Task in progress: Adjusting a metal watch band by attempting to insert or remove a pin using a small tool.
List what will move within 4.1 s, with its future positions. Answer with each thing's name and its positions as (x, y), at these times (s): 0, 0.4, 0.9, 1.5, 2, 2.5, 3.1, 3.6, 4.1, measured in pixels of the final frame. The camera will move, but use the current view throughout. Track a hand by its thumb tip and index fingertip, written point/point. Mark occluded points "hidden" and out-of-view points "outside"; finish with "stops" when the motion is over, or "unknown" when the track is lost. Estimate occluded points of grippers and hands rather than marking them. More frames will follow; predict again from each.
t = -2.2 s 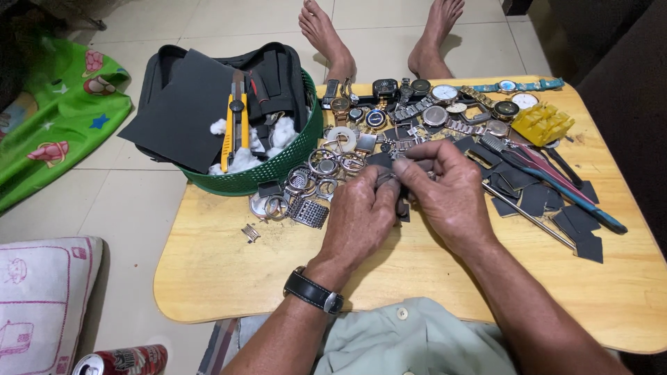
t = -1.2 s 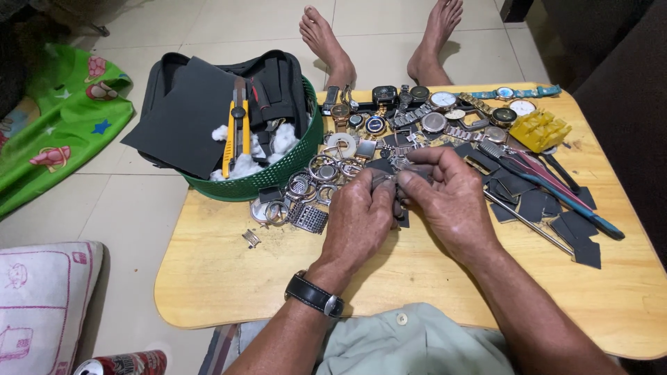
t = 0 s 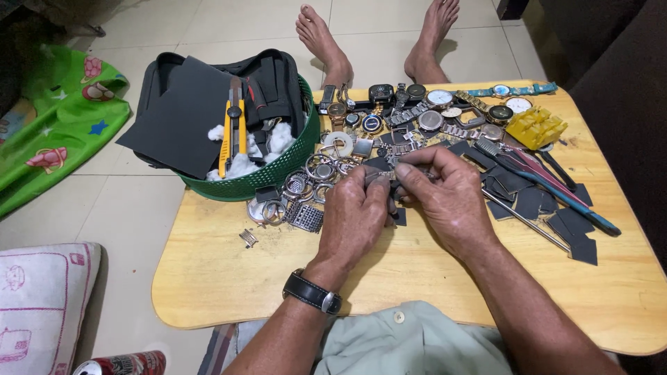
silver metal watch band: (388, 175) (391, 181) (393, 180) (397, 181) (397, 180) (408, 178) (400, 186) (397, 179) (399, 176)
left hand: (379, 179)/(388, 185) (389, 183)/(397, 185) (387, 181)/(397, 183) (382, 177)/(392, 182) (375, 175)/(386, 182) (398, 182)/(405, 194) (390, 175)/(402, 154) (388, 175)/(390, 161) (393, 175)/(398, 159)
right hand: (401, 168)/(406, 159) (404, 165)/(408, 158) (405, 163)/(413, 155) (404, 160)/(412, 153) (406, 161)/(415, 150) (416, 155)/(426, 144) (390, 161)/(402, 156) (403, 151)/(406, 156) (406, 152)/(409, 144)

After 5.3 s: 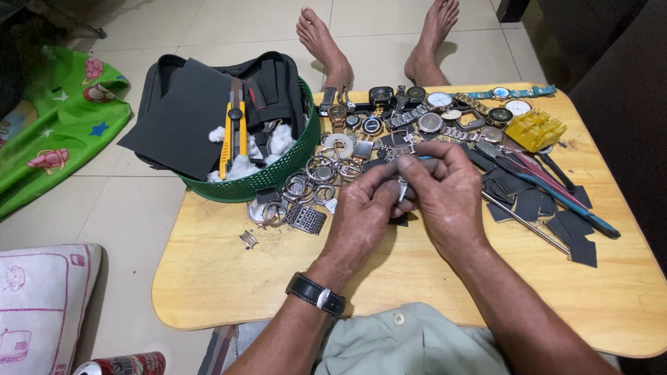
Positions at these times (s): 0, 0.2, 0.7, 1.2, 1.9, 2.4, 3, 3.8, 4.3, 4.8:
silver metal watch band: (402, 186) (405, 182) (412, 183) (413, 187) (405, 184) (407, 185) (398, 185) (412, 177) (409, 177) (398, 178)
left hand: (397, 184)/(408, 165) (397, 185)/(408, 165) (403, 184)/(415, 183) (410, 188)/(418, 195) (401, 178)/(413, 192) (402, 181)/(416, 192) (393, 170)/(407, 183) (403, 178)/(414, 193) (398, 178)/(411, 191) (390, 173)/(405, 185)
right hand: (400, 157)/(415, 147) (413, 151)/(424, 142) (419, 150)/(426, 144) (414, 147)/(422, 145) (404, 150)/(409, 152) (407, 150)/(411, 149) (396, 164)/(405, 154) (422, 145)/(427, 140) (418, 148)/(430, 140) (404, 158)/(411, 147)

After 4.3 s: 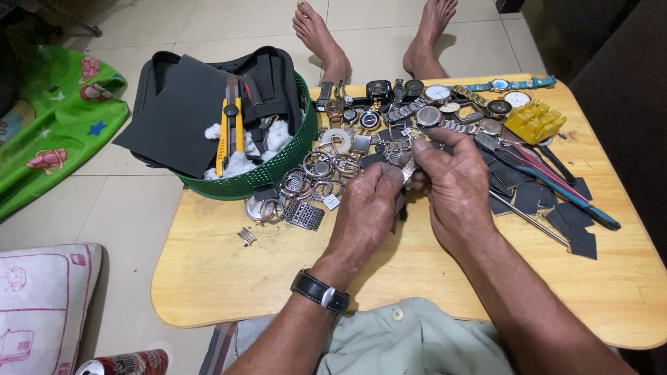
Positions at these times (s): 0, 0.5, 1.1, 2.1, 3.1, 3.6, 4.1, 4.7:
right hand: (416, 142)/(428, 134) (402, 153)/(409, 142) (412, 148)/(419, 131) (409, 149)/(410, 140) (414, 143)/(423, 135) (414, 143)/(424, 135) (418, 143)/(426, 134) (422, 140)/(426, 132)

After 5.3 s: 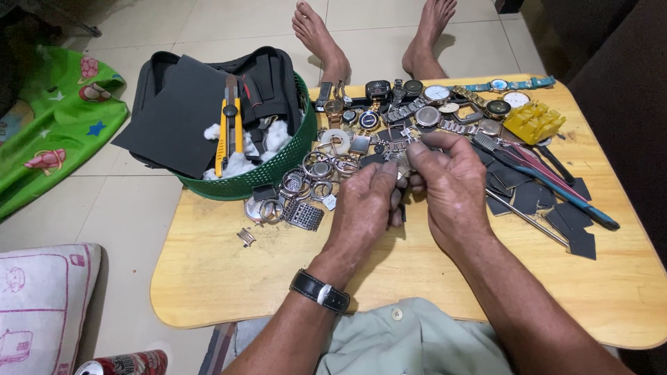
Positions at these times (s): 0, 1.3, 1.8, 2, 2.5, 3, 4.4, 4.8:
left hand: (392, 164)/(404, 185) (389, 153)/(407, 176) (381, 158)/(397, 179) (378, 154)/(402, 176) (392, 171)/(409, 174) (390, 165)/(407, 177) (383, 161)/(399, 178) (392, 166)/(405, 183)
right hand: (413, 145)/(425, 138) (409, 150)/(420, 137) (407, 145)/(421, 135) (393, 153)/(405, 140) (394, 149)/(404, 139) (407, 143)/(413, 138) (400, 151)/(414, 137) (413, 145)/(425, 135)

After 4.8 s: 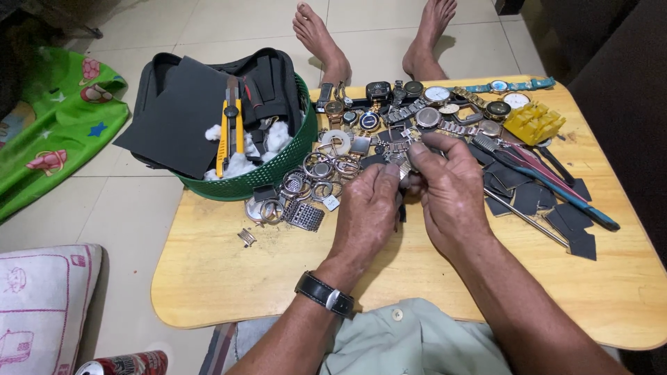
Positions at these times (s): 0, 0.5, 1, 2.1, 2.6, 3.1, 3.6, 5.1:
silver metal watch band: (403, 171) (388, 181) (396, 171) (404, 170) stops
left hand: (393, 167)/(406, 184) (378, 154)/(404, 176) (384, 158)/(405, 174) (394, 174)/(408, 176) (394, 175)/(408, 179) stops
right hand: (413, 146)/(425, 136) (390, 154)/(403, 137) (410, 145)/(411, 145) (410, 148)/(415, 133) (408, 147)/(425, 130) (416, 141)/(426, 134) (409, 151)/(419, 137) (406, 145)/(414, 143)

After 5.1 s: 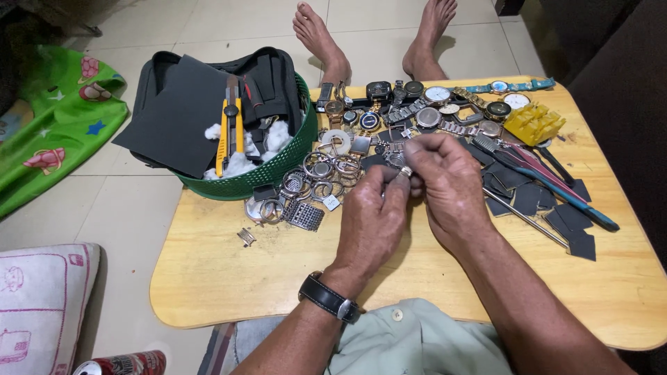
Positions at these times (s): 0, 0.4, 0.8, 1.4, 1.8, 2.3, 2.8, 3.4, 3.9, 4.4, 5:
silver metal watch band: (405, 172) (409, 173) (401, 172) (403, 175) (400, 175) (404, 174) (406, 184) (399, 184) (403, 180) (405, 180) (397, 172)
left hand: (393, 178)/(406, 180) (393, 178)/(406, 182) (392, 176)/(404, 180) (384, 173)/(402, 179) (381, 165)/(400, 174) (389, 169)/(406, 183) (403, 187)/(413, 183) (395, 189)/(402, 187) (397, 188)/(406, 189) (397, 187)/(408, 187) (389, 172)/(408, 185)
right hand: (406, 144)/(414, 143) (410, 144)/(418, 141) (401, 154)/(406, 143) (401, 151)/(406, 144) (401, 151)/(401, 138) (413, 144)/(420, 138) (411, 140)/(419, 138) (400, 156)/(415, 145) (404, 148)/(412, 143) (409, 144)/(416, 143) (402, 151)/(415, 137)

